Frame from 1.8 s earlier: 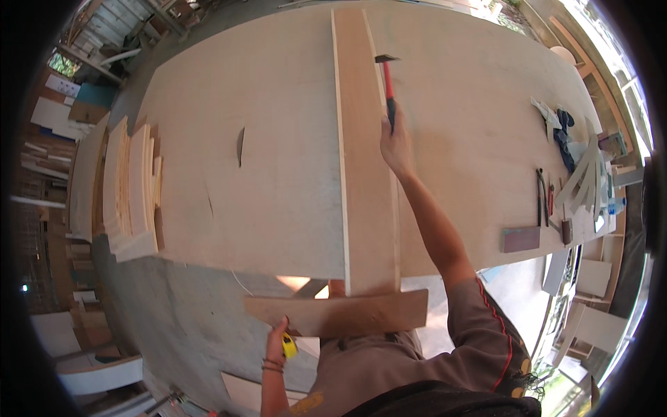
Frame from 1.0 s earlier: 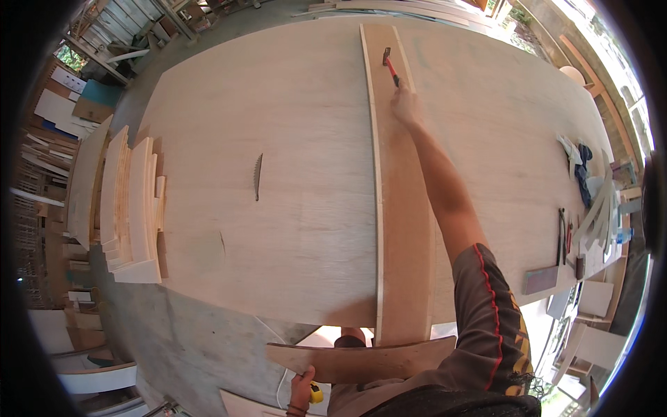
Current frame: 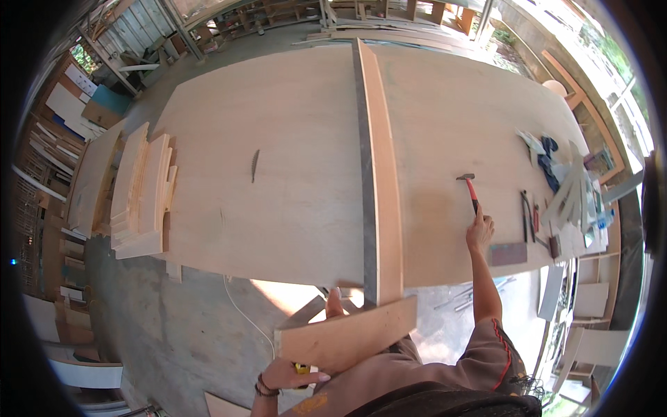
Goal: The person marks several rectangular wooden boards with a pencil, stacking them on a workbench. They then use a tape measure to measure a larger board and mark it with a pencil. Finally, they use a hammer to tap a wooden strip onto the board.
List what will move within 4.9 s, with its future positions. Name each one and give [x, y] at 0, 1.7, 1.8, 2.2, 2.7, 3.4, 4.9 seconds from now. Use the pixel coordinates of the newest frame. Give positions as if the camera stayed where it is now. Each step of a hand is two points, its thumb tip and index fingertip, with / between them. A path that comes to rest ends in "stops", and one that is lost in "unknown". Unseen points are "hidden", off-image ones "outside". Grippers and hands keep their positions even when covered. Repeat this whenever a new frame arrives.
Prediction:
hammer with red and black handle: [472, 195] [483, 214] stops
yellow tape measure: [302, 368] [354, 328] [343, 325] [237, 244] [207, 196] [213, 190] [212, 189]
long wooden saw fence with grey edge and crosspiece: [381, 188] [421, 183] [421, 183] [421, 183] [421, 183] [421, 168] [417, 174]
left hand: [324, 375]/[323, 355] [377, 322]/[377, 281] [366, 320]/[371, 279] [253, 233]/[253, 236] [218, 187]/[213, 192] stops
right hand: [475, 222]/[479, 204] [370, 308]/[370, 302] [357, 308]/[358, 304] [374, 209]/[373, 212] [404, 180]/[401, 183] [408, 228]/[425, 235] [402, 225]/[416, 235]

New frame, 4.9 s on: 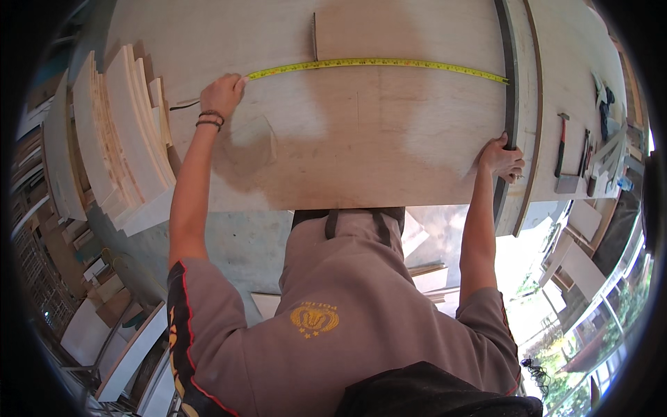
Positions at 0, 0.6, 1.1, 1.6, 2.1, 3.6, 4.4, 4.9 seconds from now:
yellow tape measure: [233, 88] [239, 81] [244, 79] [243, 79] [243, 78] [233, 85] stops
long wooden saw fence with grey edge and crosspiece: [524, 83] [520, 51] [518, 21] [517, 20] [517, 21] [521, 73] [522, 67] [523, 73]

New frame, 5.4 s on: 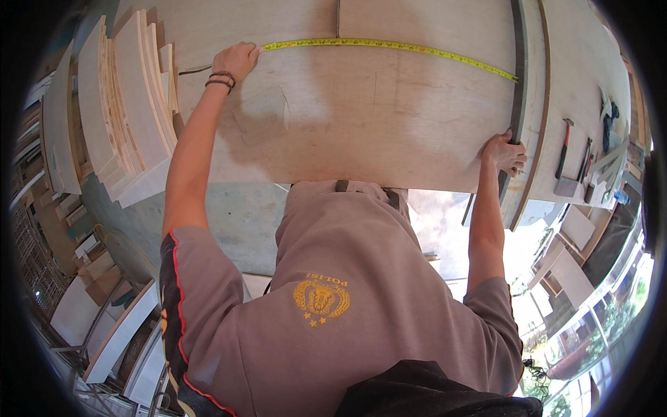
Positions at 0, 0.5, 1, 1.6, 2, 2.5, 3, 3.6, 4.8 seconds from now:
hammer with red and black handle: [565, 145] [565, 145] [565, 145] [565, 145] [565, 145] [565, 145] [565, 145] [564, 140] [513, 182]
yellow tape measure: [247, 55] [246, 56] [248, 57] [248, 56] [247, 55] [248, 54] [228, 82] [263, 147] [446, 219]
long wooden saw fence with grey edge and crosspiece: [532, 75] [531, 75] [531, 78] [531, 74] [531, 73] [532, 83] [545, 127] [556, 164] [556, 164]
left hand: [261, 49]/[251, 55] [261, 50]/[252, 55] [261, 49]/[251, 55] [262, 49]/[250, 55] [262, 49]/[251, 55] [260, 47]/[251, 52] [248, 59]/[241, 61] [283, 116]/[272, 117] [460, 192]/[454, 187]
right hand: [510, 132]/[519, 146] [510, 133]/[519, 147] [511, 134]/[521, 148] [512, 134]/[521, 149] [512, 134]/[521, 149] [511, 136]/[519, 150] [505, 127]/[513, 128] [552, 147]/[556, 149] [519, 206]/[519, 200]

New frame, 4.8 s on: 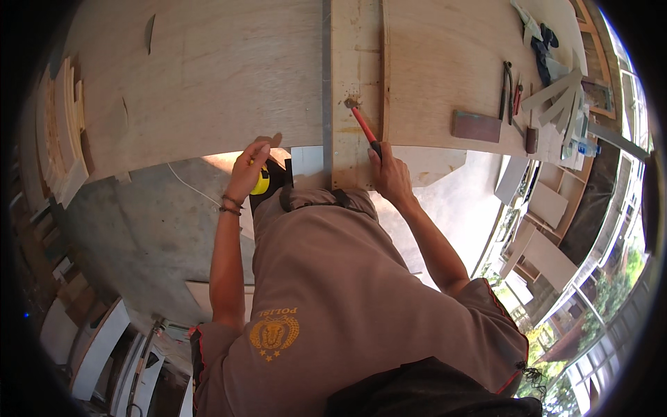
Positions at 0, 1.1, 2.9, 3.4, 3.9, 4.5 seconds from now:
hammer with red and black handle: [365, 126] [377, 29] outside outside [437, 34] [434, 38]
yellow tape measure: [260, 183] [316, 83] hidden [321, 79] [342, 97] [421, 91]
long wooden saw fence with grey edge and crosspiece: [354, 63] outside outside outside [356, 5] [349, 4]
left hand: [267, 148]/[271, 147] [330, 56]/[319, 43] [329, 56]/[323, 45] [330, 54]/[323, 45] [339, 60]/[322, 61] [310, 133]/[305, 117]
right hand: [374, 153]/[379, 148] [371, 53]/[377, 45] outside outside [434, 64]/[442, 48] [423, 80]/[422, 80]

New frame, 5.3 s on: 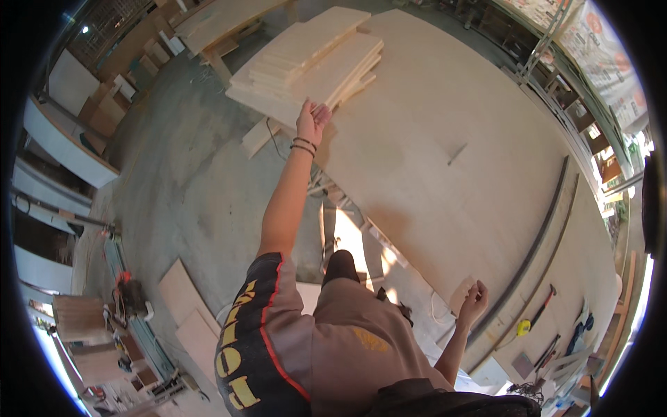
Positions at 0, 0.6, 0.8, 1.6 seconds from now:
rectangular plywood board: [310, 40] [310, 42] [310, 62] [445, 235]
left hand: [307, 99]/[316, 104] [306, 73]/[313, 79] [297, 110]/[305, 110] [383, 205]/[381, 213]
right hand: [475, 285]/[477, 281] [410, 255]/[412, 255] [390, 210]/[391, 209] [445, 284]/[441, 278]

